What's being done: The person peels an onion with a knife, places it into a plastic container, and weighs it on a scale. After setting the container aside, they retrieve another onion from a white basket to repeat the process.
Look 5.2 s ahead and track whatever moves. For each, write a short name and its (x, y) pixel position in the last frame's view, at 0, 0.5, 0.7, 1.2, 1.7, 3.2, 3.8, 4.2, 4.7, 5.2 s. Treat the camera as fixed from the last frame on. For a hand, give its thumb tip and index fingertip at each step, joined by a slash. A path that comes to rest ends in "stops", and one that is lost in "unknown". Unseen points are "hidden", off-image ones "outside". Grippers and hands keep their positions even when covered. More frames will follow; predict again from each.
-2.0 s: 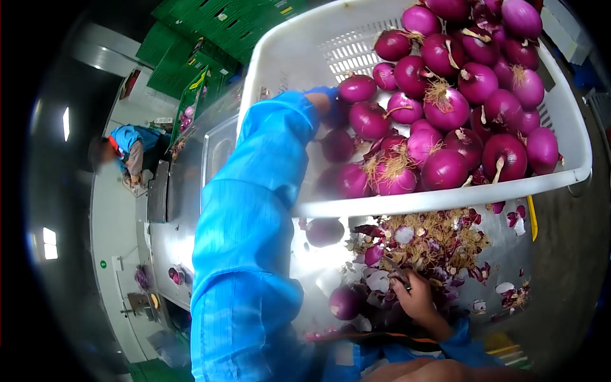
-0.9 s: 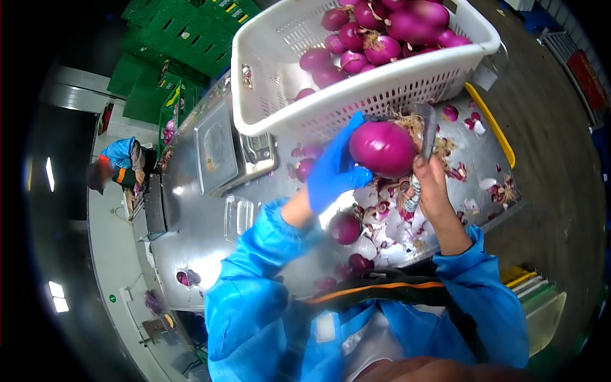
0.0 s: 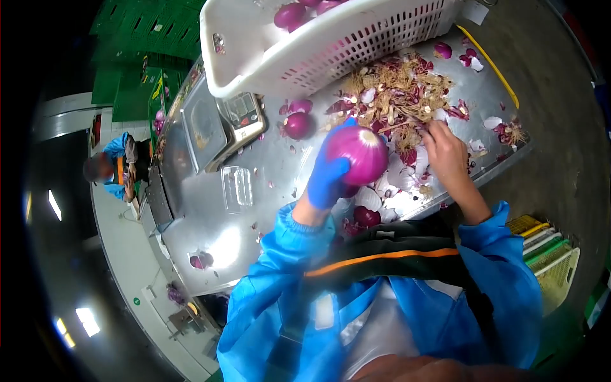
curved knife: (420, 127) (409, 133) (398, 124) (405, 142) (393, 132) (311, 143) (308, 185) (285, 200) (287, 197) (294, 201)
red onion: (357, 156) (371, 137) (363, 141) (370, 156) (373, 145) (323, 164) (289, 197) (238, 235) (183, 183) (183, 183)
red onion: (348, 189) (348, 189) (348, 189) (348, 189) (348, 189) (348, 189) (348, 189) (239, 218) (178, 180) (178, 180)
clear plastic container: (337, 175) (337, 175) (337, 175) (337, 175) (337, 175) (337, 175) (302, 210) (246, 231) (187, 183) (187, 183)
left hand: (344, 160)/(356, 126) (375, 173)/(342, 112) (361, 159)/(356, 117) (373, 170)/(364, 124) (391, 167)/(354, 116) (305, 172)/(302, 160) (267, 211)/(272, 203) (234, 247)/(234, 241) (238, 186)/(232, 182) (243, 201)/(241, 201)
right hand: (421, 137)/(424, 123) (403, 130)/(392, 141) (396, 141)/(399, 137) (418, 148)/(412, 126) (406, 152)/(408, 128) (319, 165)/(310, 144) (310, 201)/(312, 191) (286, 212)/(291, 206) (290, 206)/(291, 203) (296, 212)/(301, 206)

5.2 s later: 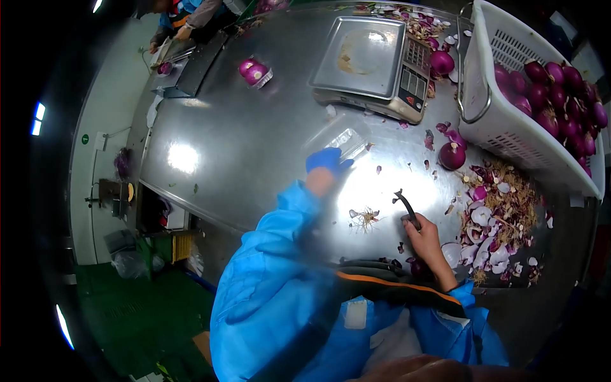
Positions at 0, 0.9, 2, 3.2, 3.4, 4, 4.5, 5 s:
curved knife: (409, 211) (479, 215) (501, 217) (528, 245) (517, 254) (526, 252) (531, 251) (512, 252)
red onion: (498, 76) (498, 76) (500, 76) (518, 248) (517, 260) (510, 258) (534, 246) (519, 255)
clear plastic container: (342, 143) (421, 214) (413, 232) stops
left hand: (348, 162)/(339, 158) (446, 220)/(445, 203) (503, 86)/(511, 73) (524, 238)/(517, 226) (529, 247)/(519, 237) (518, 235)/(517, 237) (509, 272)/(528, 210) (518, 252)/(514, 229)
right hand: (406, 223)/(406, 219) (468, 223)/(466, 220) (500, 221)/(496, 217) (522, 256)/(522, 246) (517, 266)/(527, 254) (517, 256)/(526, 246) (534, 254)/(519, 249) (518, 259)/(525, 247)

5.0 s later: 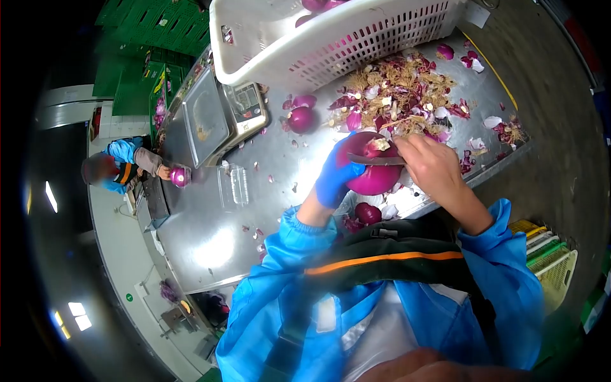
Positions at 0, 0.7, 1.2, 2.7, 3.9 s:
curved knife: (384, 160) (405, 150) (376, 145) (335, 142) (279, 184)
red onion: (372, 164) (375, 152) (358, 153) (346, 178) (179, 185)
left hand: (361, 165)/(368, 135) (334, 151)/(350, 130) (331, 141)/(355, 127) (333, 203)/(328, 194) (216, 185)/(212, 182)
right hand: (409, 157)/(400, 140) (396, 153)/(388, 147) (394, 158)/(393, 132) (339, 157)/(345, 140) (282, 194)/(285, 191)

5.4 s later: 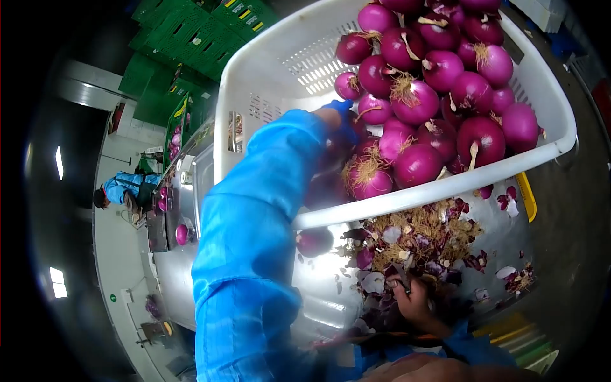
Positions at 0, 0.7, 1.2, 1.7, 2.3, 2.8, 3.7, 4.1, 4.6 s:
curved knife: (401, 284) (414, 311) (403, 297) (376, 341) (417, 324) (380, 339) (401, 320) (392, 339) (389, 325)
red onion: (347, 132) (284, 242) (360, 332) (361, 357) (374, 342) (349, 337) (365, 331) (351, 338) (352, 342)
left hand: (357, 136)/(354, 119) (195, 245)/(296, 183) (340, 334)/(373, 309) (339, 350)/(372, 330) (349, 374)/(338, 311) (345, 353)/(357, 313) (340, 354)/(341, 308) (328, 337)/(363, 316) (332, 349)/(360, 317)
right hand: (391, 285)/(393, 281) (369, 327)/(408, 283) (389, 315)/(392, 302) (396, 343)/(394, 338) (401, 348)/(404, 312) (392, 343)/(393, 336) (395, 328)/(386, 312) (394, 346)/(400, 331) (397, 333)/(404, 319)

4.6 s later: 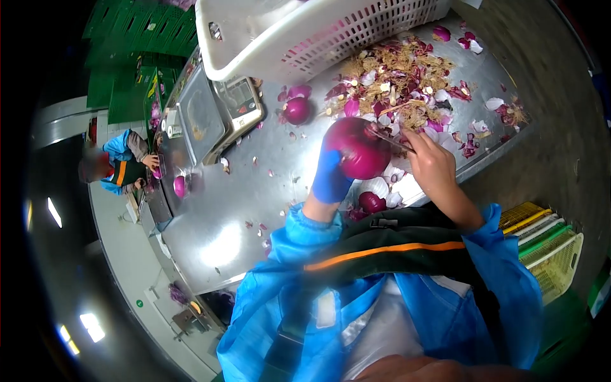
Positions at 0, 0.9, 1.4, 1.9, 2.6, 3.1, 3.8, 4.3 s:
curved knife: (393, 141) (382, 138) (401, 131) (393, 161) (398, 162) (396, 159) (402, 136) (420, 123)
red onion: (358, 148) (368, 163) (370, 157) (351, 149) (358, 150) (357, 146) (357, 145) (367, 157)
left hand: (336, 147)/(357, 125) (356, 160)/(358, 132) (340, 156)/(366, 133) (339, 150)/(344, 125) (348, 148)/(352, 128) (348, 144)/(349, 125) (347, 141)/(348, 124) (361, 158)/(359, 132)
right hand: (405, 150)/(406, 128) (377, 156)/(382, 133) (395, 153)/(393, 124) (415, 165)/(407, 147) (420, 158)/(410, 141) (420, 158)/(410, 140) (398, 159)/(396, 152) (411, 126)/(416, 117)

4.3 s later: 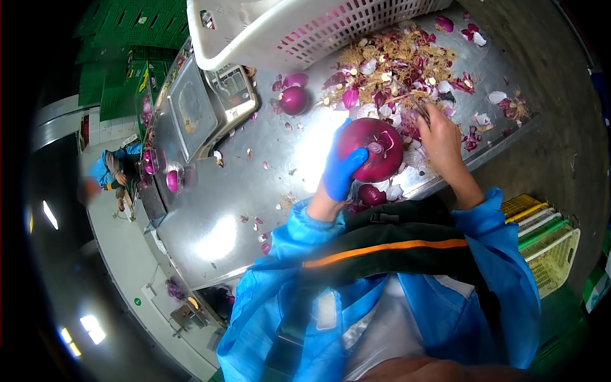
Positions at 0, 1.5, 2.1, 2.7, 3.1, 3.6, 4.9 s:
curved knife: (424, 115) (403, 113) (396, 134) (396, 145) (385, 129) (384, 140) (385, 137)
red onion: (370, 150) (371, 140) (355, 137) (360, 150) (358, 143) (353, 153) (350, 134)
left hand: (364, 152)/(360, 124) (348, 143)/(347, 112) (353, 141)/(350, 112) (354, 150)/(357, 126) (354, 139)/(353, 119) (345, 145)/(352, 128) (346, 140)/(335, 111)
right hand: (415, 118)/(420, 109) (391, 131)/(391, 119) (410, 144)/(410, 123) (418, 137)/(411, 121) (392, 141)/(390, 131) (389, 149)/(389, 145) (406, 147)/(401, 121)

